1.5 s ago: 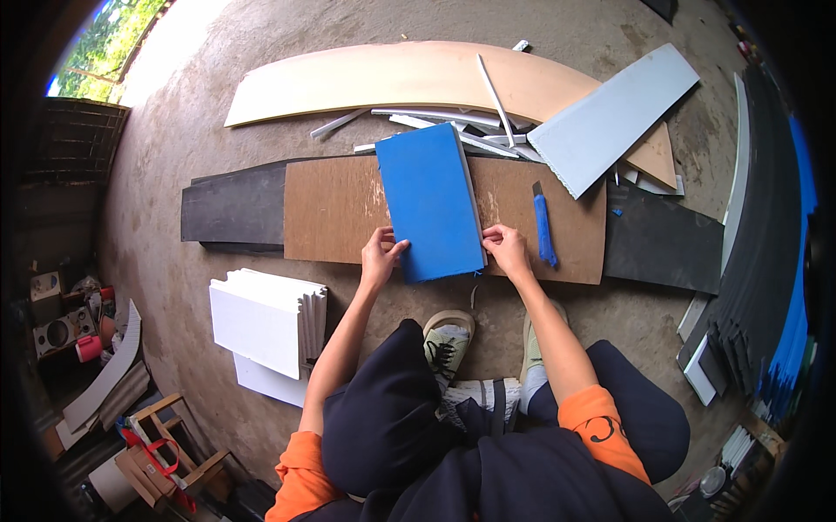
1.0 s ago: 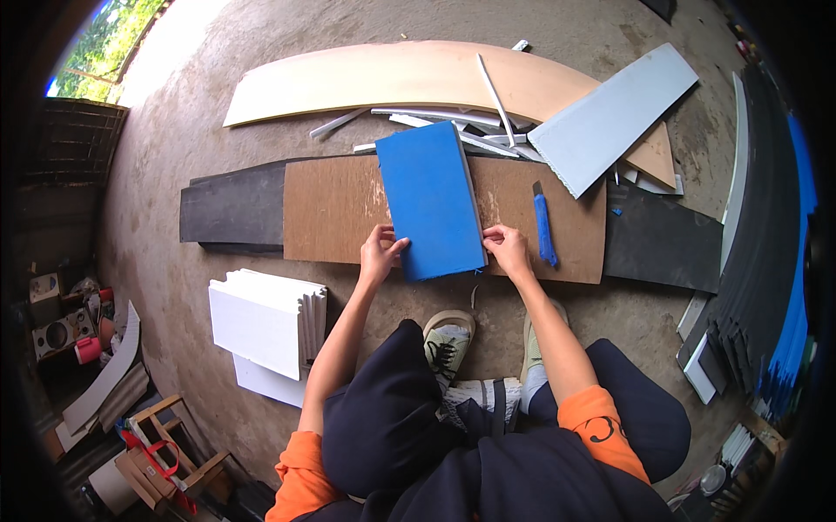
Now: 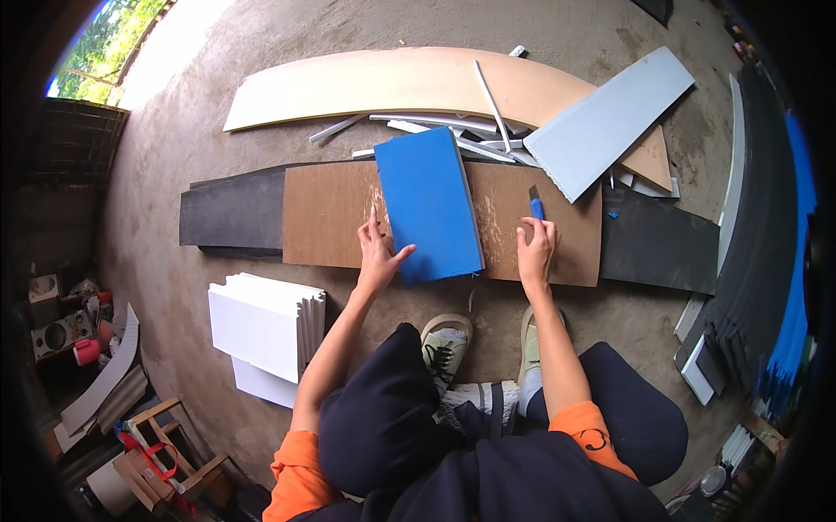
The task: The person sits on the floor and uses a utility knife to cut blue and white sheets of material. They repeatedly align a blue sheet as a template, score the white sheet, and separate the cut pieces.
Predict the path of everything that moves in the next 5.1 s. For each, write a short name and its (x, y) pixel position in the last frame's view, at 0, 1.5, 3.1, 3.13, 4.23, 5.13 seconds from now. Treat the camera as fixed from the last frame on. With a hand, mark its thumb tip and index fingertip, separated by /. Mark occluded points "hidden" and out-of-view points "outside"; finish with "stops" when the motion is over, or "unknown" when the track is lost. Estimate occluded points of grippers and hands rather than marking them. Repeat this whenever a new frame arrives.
blue utility knife: (538, 222) (491, 200) (488, 287) (489, 285) (493, 206) (501, 269)
right hand: (517, 231)/(524, 221) (472, 177)/(479, 174) (487, 291)/(494, 288) (486, 292)/(494, 288) (472, 182)/(478, 184) (496, 260)/(504, 257)

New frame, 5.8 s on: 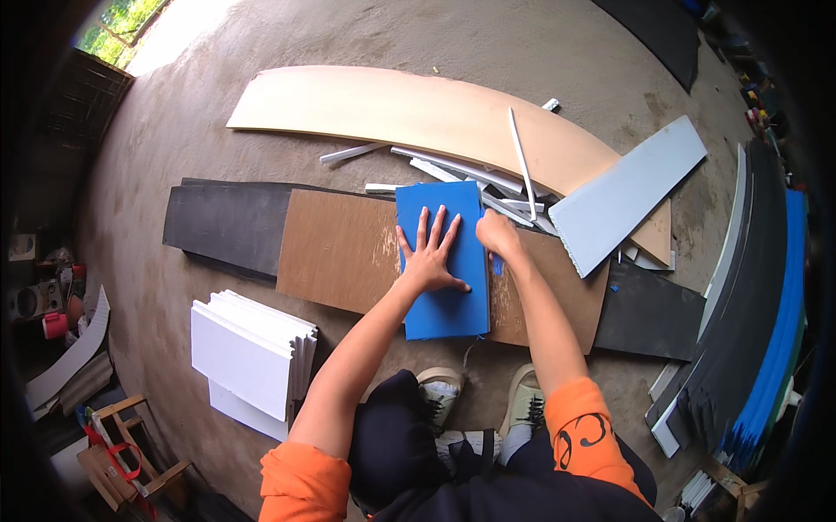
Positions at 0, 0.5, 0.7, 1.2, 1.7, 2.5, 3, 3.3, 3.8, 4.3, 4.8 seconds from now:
blue rectangular template sheet: (443, 261) (439, 261) (453, 260) (444, 255) (410, 297) stops
blue utility knife: (494, 252) (501, 338) (511, 294) (510, 273) (613, 273) (616, 335) (609, 324) (605, 322) (609, 304) (604, 303) (601, 300)
thin bunch of white sheets: hidden hidden hidden (484, 230) (526, 247) (531, 310) (534, 326) stops
left hand: (468, 292)/(461, 216) (459, 285)/(451, 210) (469, 275)/(459, 211) (489, 235)/(441, 197) (516, 164)/(490, 93) (574, 273)/(580, 258) (598, 289)/(597, 270) (598, 286)/(599, 268) (594, 294)/(594, 277) (587, 297)/(587, 282) (588, 300)/(590, 283)
right hand: (487, 225)/(492, 229) (500, 334)/(507, 335) (503, 282)/(511, 281) (491, 256)/(506, 255) (586, 264)/(602, 266) (610, 340)/(610, 327) (601, 335)/(605, 330) (601, 332)/(599, 332) (607, 312)/(602, 316) (601, 315)/(598, 319) (597, 314)/(597, 314)

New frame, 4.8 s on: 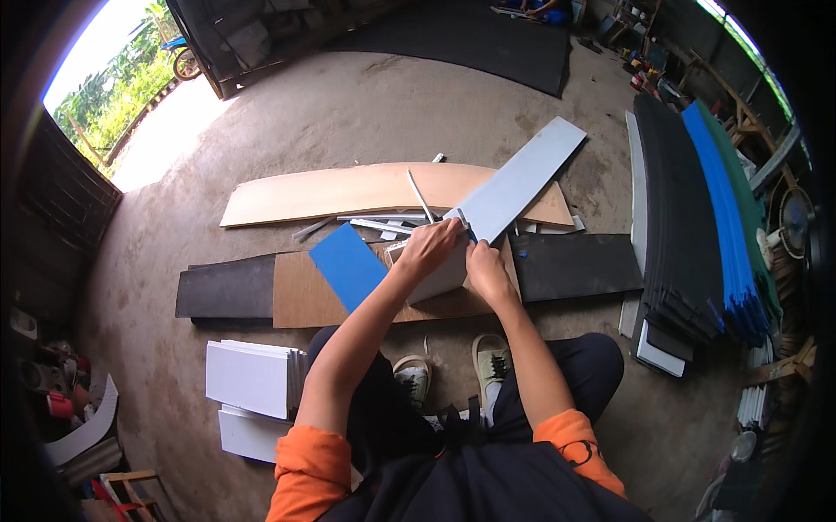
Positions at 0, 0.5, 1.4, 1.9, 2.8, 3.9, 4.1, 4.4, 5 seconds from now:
blue utility knife: (472, 238) (471, 231) (475, 240) (473, 257) (474, 263) (474, 263) (473, 263) (470, 270) (473, 279)
left hand: (457, 237)/(454, 228) (450, 230)/(445, 221) (454, 236)/(449, 228) (451, 237)/(447, 230) (472, 234)/(466, 229) stops
right hand: (471, 245)/(479, 251) (470, 242)/(481, 240) (470, 247)/(481, 246) (470, 263)/(480, 261) (475, 271)/(484, 269) (472, 270)/(481, 268) (467, 271)/(478, 268) (463, 274)/(475, 273) (473, 286)/(480, 286)

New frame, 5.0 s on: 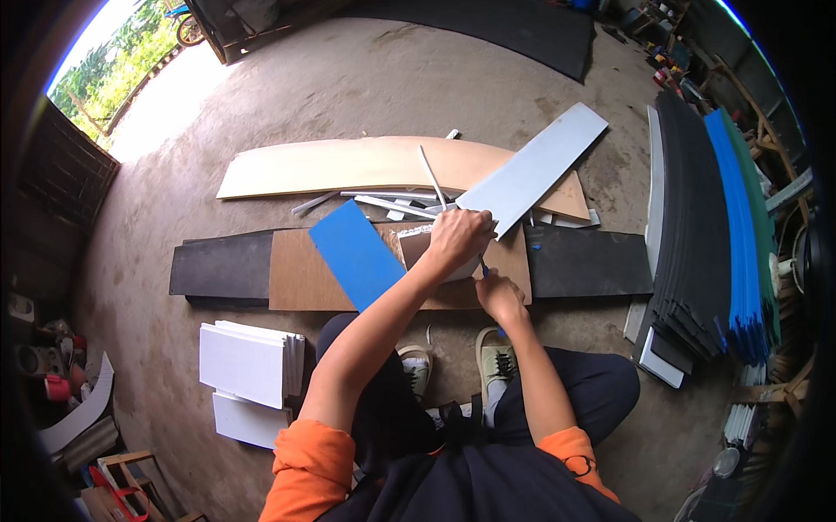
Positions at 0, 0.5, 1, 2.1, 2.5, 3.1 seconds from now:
blue utility knife: (486, 273) (487, 300) (472, 289) (473, 312) (549, 235) (568, 177)
thin bunch of white sheets: (441, 254) (454, 255) (436, 242) (448, 251) (447, 211) (439, 213)
left hand: (492, 233)/(480, 229) (503, 238)/(489, 231) (489, 228)/(478, 222) (499, 229)/(486, 220) (454, 175)/(441, 170) (357, 159)/(355, 158)
right hand: (486, 280)/(493, 280) (478, 300)/(486, 295) (470, 290)/(478, 288) (468, 312)/(477, 311) (552, 244)/(560, 243) (547, 192)/(550, 185)

